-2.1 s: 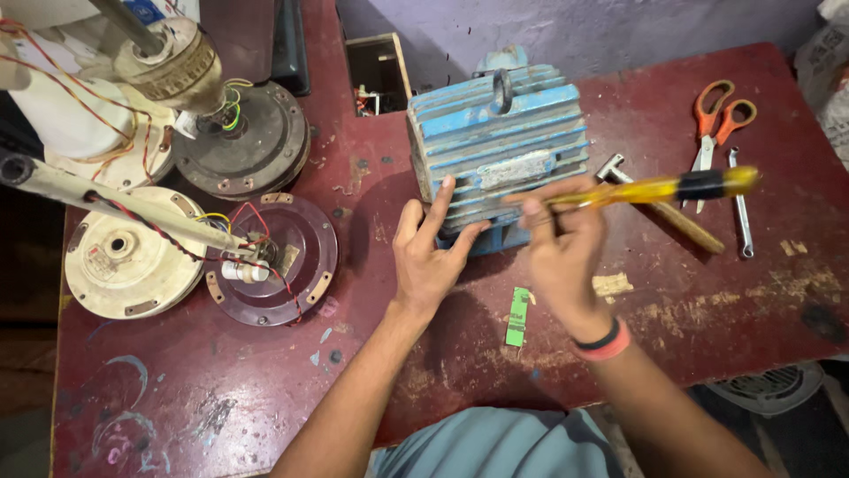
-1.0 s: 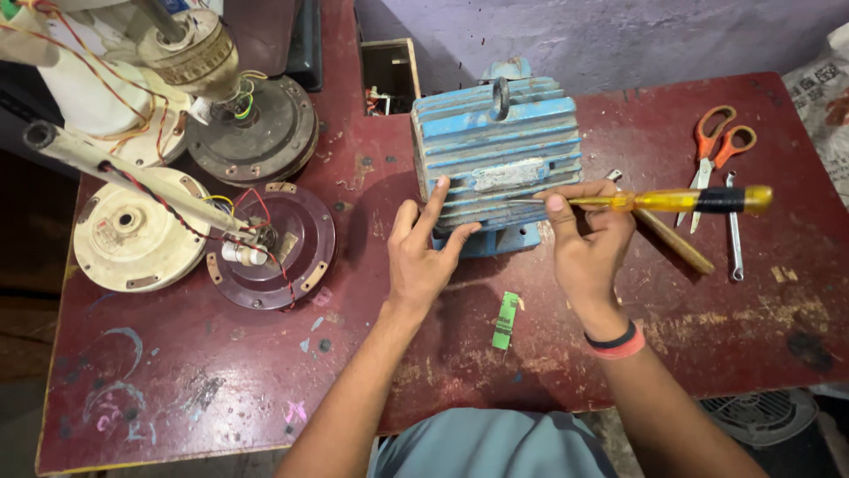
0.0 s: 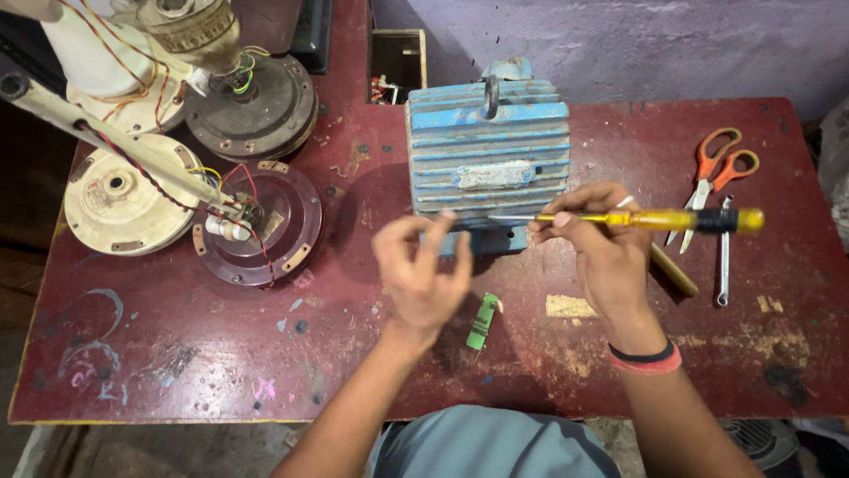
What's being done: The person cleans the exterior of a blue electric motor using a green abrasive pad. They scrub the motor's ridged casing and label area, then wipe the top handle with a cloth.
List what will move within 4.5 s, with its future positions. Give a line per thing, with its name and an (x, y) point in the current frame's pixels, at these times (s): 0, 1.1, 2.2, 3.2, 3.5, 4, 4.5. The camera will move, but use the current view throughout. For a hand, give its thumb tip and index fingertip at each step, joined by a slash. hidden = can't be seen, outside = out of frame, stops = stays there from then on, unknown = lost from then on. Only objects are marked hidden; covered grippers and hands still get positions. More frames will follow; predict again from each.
yellow-handled screwdriver: (630, 219) (617, 203) (587, 197) (576, 224) (565, 245) (544, 273) (532, 285)
left hand: (460, 234)/(445, 212) (533, 198)/(550, 198) (510, 196)/(526, 199) (422, 121)/(387, 67) (430, 117)/(436, 98) (428, 114)/(431, 97) (427, 117)/(428, 94)
right hand: (562, 214)/(574, 200) (612, 201)/(621, 200) (580, 199)/(588, 202) (525, 217)/(532, 211) (496, 221)/(506, 220) (484, 228)/(481, 217) (470, 219)/(479, 227)

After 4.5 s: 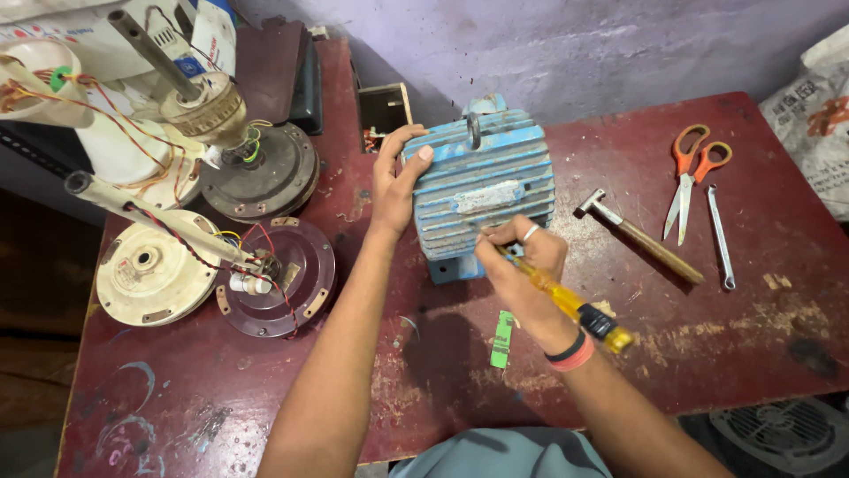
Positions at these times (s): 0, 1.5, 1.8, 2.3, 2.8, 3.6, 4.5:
yellow-handled screwdriver: (550, 287) (480, 313) (516, 304) (523, 279) (617, 320) (570, 330) (548, 294)
left hand: (428, 153)/(425, 133) (414, 162)/(418, 138) (416, 163)/(418, 139) (416, 164)/(418, 139) (414, 164)/(418, 138) (414, 162)/(419, 136) (411, 150)/(407, 126)
right hand: (482, 236)/(491, 242) (432, 246)/(444, 253) (452, 242)/(461, 252) (439, 241)/(448, 248) (549, 269)/(555, 273) (557, 278)/(567, 281) (574, 290)/(579, 280)

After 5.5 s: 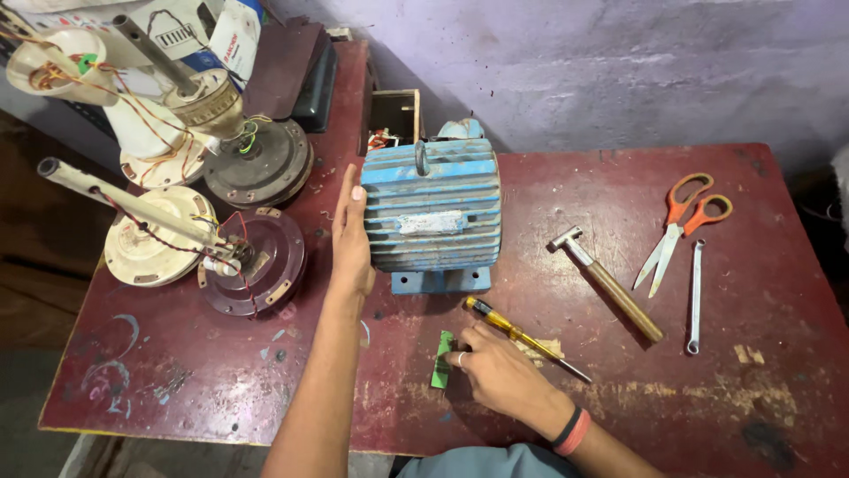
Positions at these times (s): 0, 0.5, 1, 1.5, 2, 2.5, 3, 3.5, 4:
green abrasive strip: (442, 360) (438, 365) (510, 233) (451, 181) (451, 183) (460, 196) (452, 178) (436, 183) (423, 185)
left hand: (357, 190)/(356, 166) (357, 192)/(363, 170) (365, 195)/(342, 171) (396, 185)/(386, 158) (394, 186)/(385, 160) (392, 187)/(384, 162) (390, 183)/(384, 158) (434, 199)/(422, 184) (388, 187)/(386, 182)
right hand: (473, 371)/(448, 360) (457, 370)/(440, 362) (505, 249)/(505, 225) (432, 186)/(440, 168) (437, 185)/(444, 166) (437, 207)/(442, 187) (464, 187)/(455, 178) (447, 187)/(444, 175) (445, 194)/(445, 175)

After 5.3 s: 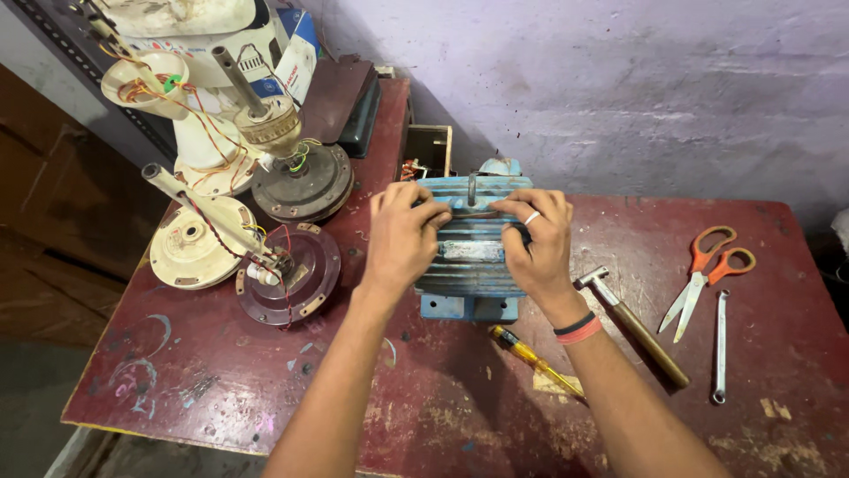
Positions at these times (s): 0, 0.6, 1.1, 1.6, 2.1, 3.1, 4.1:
green abrasive strip: (470, 212) (467, 211) (474, 215) (499, 216) (500, 216) (498, 216) (505, 217)
left hand: (444, 218)/(447, 212) (433, 212)/(434, 208) (470, 219)/(461, 213) (422, 225)/(431, 193) (419, 226)/(431, 197) (421, 226)/(435, 205) (421, 228)/(435, 205)
right hand: (510, 226)/(496, 207) (498, 227)/(496, 206) (478, 226)/(482, 213) (518, 212)/(506, 214) (516, 213)/(507, 213) (512, 216)/(500, 213) (521, 219)/(511, 215)

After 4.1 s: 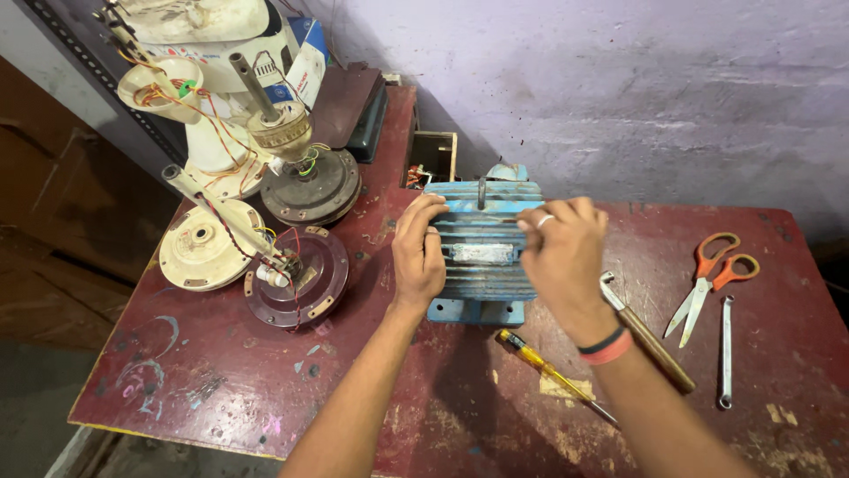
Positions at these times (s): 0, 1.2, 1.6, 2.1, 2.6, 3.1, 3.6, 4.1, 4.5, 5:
green abrasive strip: (512, 220) (487, 219) (514, 215) (502, 217) (501, 218) (498, 216) (502, 221) (473, 222) (478, 222) (479, 234)
left hand: (430, 231)/(444, 209) (433, 230)/(445, 209) (431, 230)/(445, 209) (431, 231)/(445, 210) (430, 232)/(444, 210) (428, 229)/(440, 210) (427, 236)/(438, 211) (437, 245)/(435, 207) stops
right hand: (528, 223)/(518, 219) (498, 222)/(494, 220) (524, 214)/(520, 210) (515, 220)/(509, 218) (521, 222)/(507, 216) (518, 222)/(505, 217) (518, 224)/(505, 220) (492, 228)/(480, 221) (500, 224)/(489, 221) (501, 243)/(484, 232)

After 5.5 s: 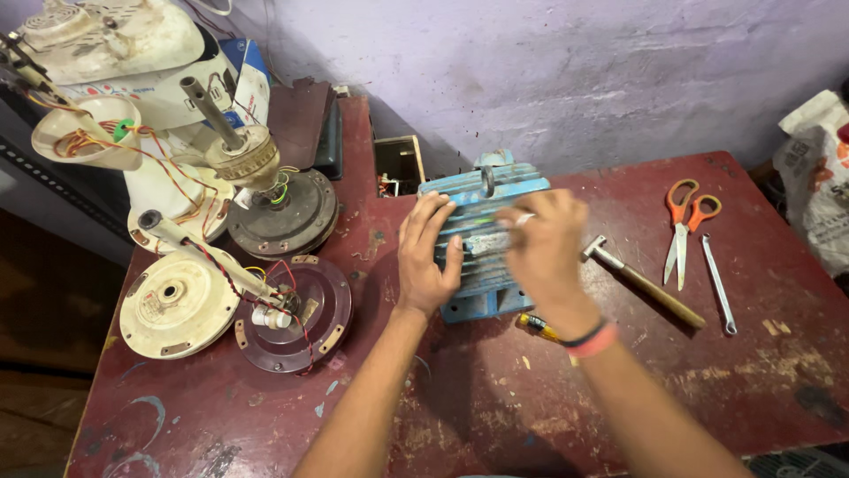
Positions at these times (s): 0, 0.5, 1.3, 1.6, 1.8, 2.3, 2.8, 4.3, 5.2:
green abrasive strip: (494, 218) (514, 212) (443, 230) (506, 217) (526, 210) (514, 215) (445, 233) (544, 206) (435, 228)
left hand: (457, 237)/(451, 205) (455, 236)/(449, 202) (454, 237)/(448, 199) (445, 239)/(446, 197) (446, 239)/(444, 198) (454, 245)/(437, 191) (466, 243)/(433, 194) (463, 240)/(437, 196) (459, 243)/(414, 205)
right hand: (518, 220)/(497, 214) (529, 210)/(517, 207) (468, 233)/(455, 229) (531, 216)/(513, 212) (548, 209)/(533, 204) (538, 210)/(518, 206) (478, 236)/(462, 230) (565, 205)/(554, 202) (467, 241)/(449, 228)

